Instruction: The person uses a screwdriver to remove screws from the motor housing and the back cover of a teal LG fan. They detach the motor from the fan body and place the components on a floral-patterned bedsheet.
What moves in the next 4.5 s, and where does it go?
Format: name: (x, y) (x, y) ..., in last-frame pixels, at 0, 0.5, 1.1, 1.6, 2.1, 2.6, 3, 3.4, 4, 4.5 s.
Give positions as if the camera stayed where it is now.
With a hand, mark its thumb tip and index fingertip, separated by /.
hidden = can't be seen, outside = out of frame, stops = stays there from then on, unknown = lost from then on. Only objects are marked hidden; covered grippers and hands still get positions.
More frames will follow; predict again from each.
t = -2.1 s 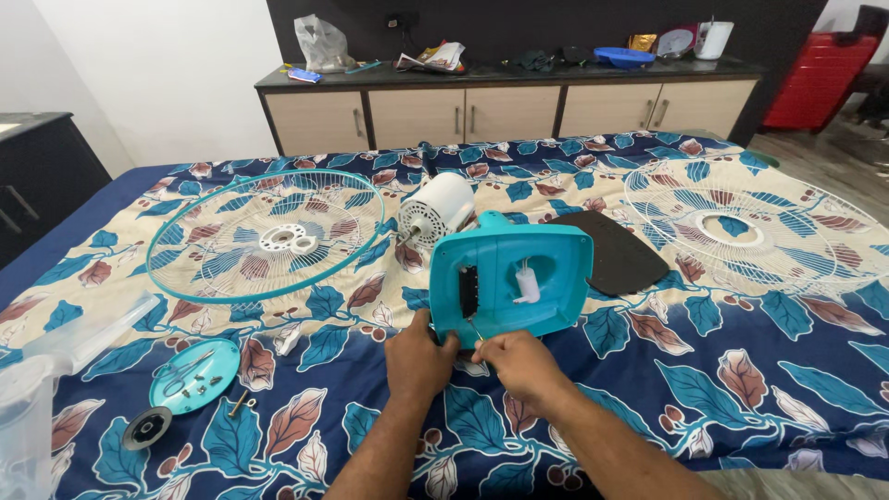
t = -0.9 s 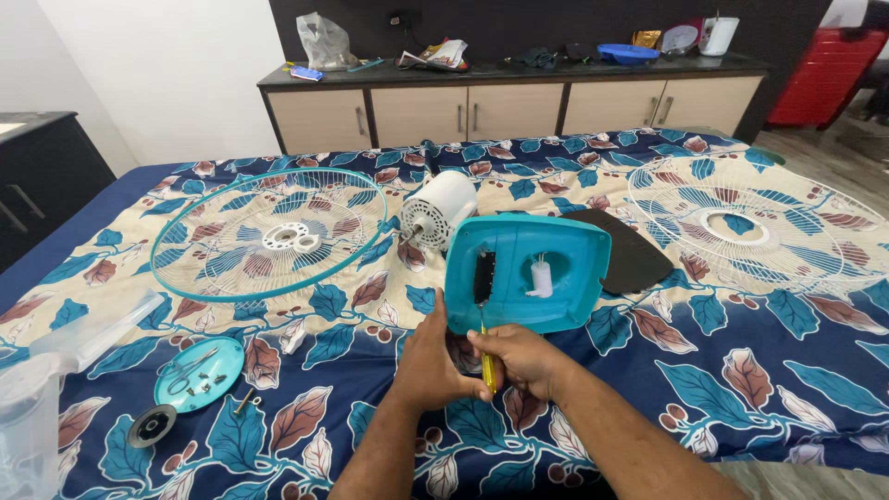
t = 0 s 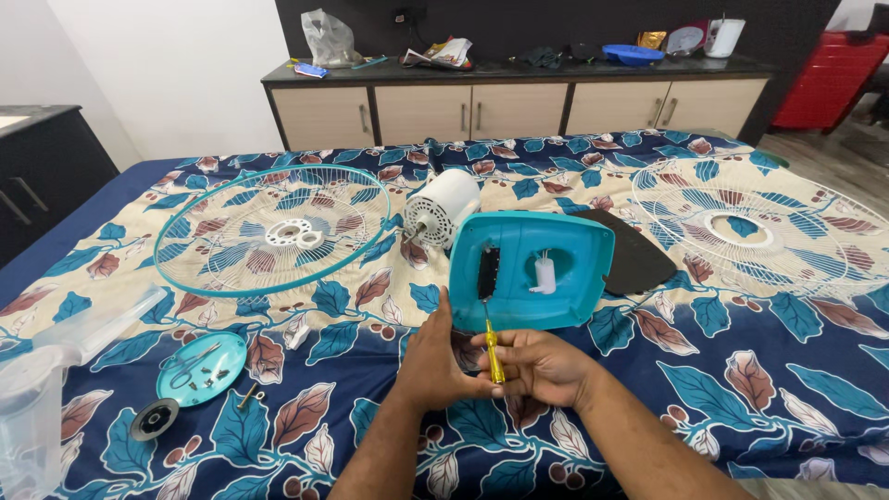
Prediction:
left hand: (500, 394)/(436, 288) (461, 325)/(436, 291) (506, 391)/(427, 283) (496, 374)/(423, 282) (465, 324)/(428, 288) (450, 321)/(436, 292) stops
right hand: (500, 347)/(478, 341) (499, 343)/(485, 345) (484, 336)/(482, 344) (495, 340)/(479, 339) (491, 340)/(481, 346) (479, 354)/(483, 354) (490, 334)/(473, 344) (495, 341)/(473, 335) (487, 340)/(491, 350) (493, 333)/(487, 343)

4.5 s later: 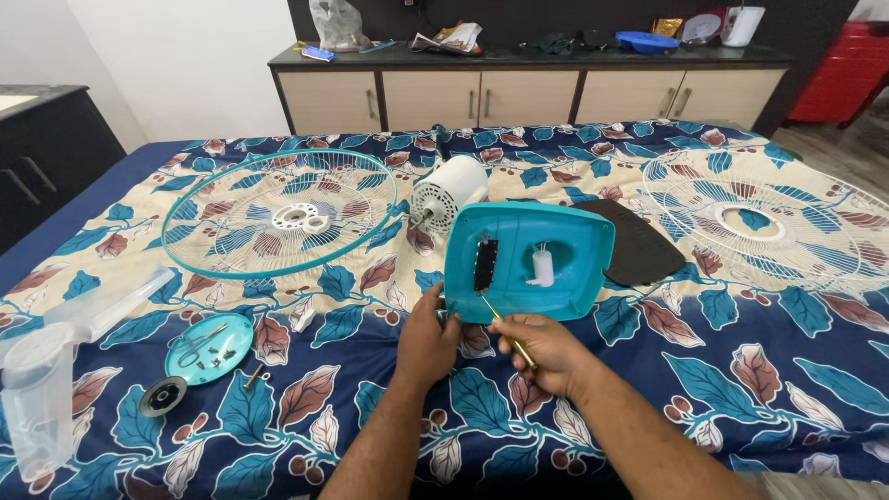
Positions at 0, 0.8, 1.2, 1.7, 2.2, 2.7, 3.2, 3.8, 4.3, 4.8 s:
left hand: (458, 314)/(443, 281) (458, 315)/(445, 283) (459, 314)/(446, 285) (482, 320)/(452, 288) (512, 384)/(441, 279) (511, 367)/(435, 277) (517, 382)/(446, 271) (478, 318)/(426, 271) (504, 392)/(443, 273) (508, 385)/(440, 274)

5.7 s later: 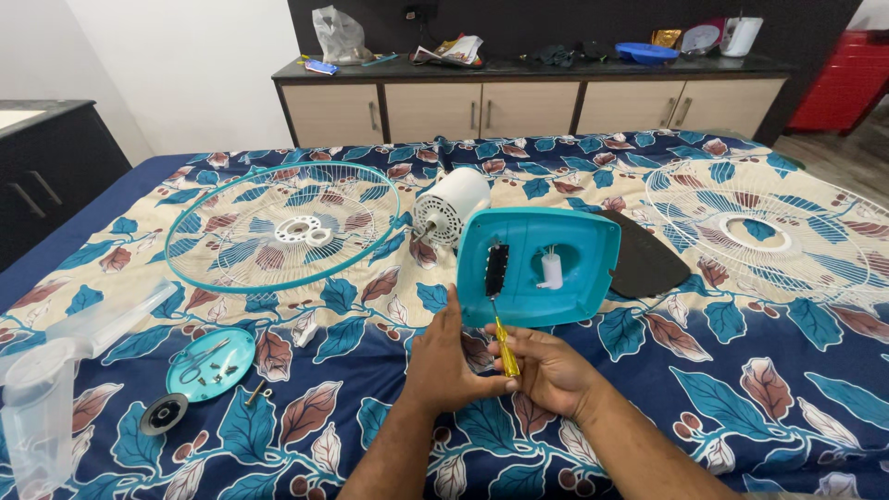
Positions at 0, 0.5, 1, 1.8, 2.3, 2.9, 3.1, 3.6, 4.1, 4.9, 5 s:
yellow-handled screwdriver: (504, 346) (502, 346) (505, 348) (504, 343) (503, 346) (502, 344) (504, 348) (633, 290) (593, 308) stops
left hand: (515, 390)/(443, 287) (515, 389)/(444, 289) (516, 389)/(445, 288) (516, 386)/(444, 288) (516, 390)/(445, 289) (513, 388)/(444, 289) (515, 398)/(442, 288) (504, 354)/(439, 287) (466, 321)/(424, 281) (474, 301)/(462, 309) (467, 301)/(457, 309)
right hand: (512, 339)/(490, 331) (514, 342)/(491, 332) (514, 341)/(490, 334) (517, 335)/(493, 333) (514, 333)/(494, 339) (511, 333)/(487, 334) (496, 330)/(491, 341) (599, 291)/(634, 280) (578, 315)/(597, 308) stops

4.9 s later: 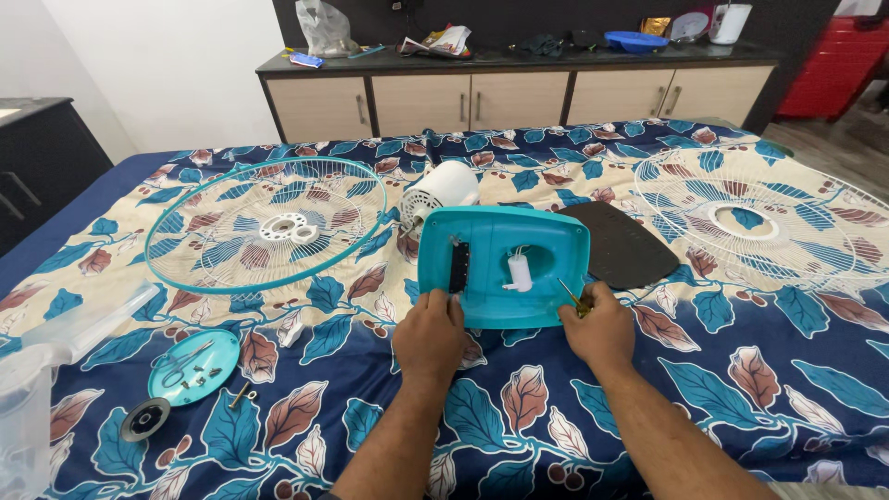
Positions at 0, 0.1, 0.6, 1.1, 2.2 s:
left hand: (455, 297)/(444, 305) (449, 297)/(439, 305) (308, 328)/(303, 327) (277, 345)/(272, 343) (368, 319)/(350, 310)
right hand: (564, 307)/(582, 299) (564, 307)/(582, 298) (555, 302)/(588, 286) (547, 308)/(588, 281) (566, 299)/(592, 287)

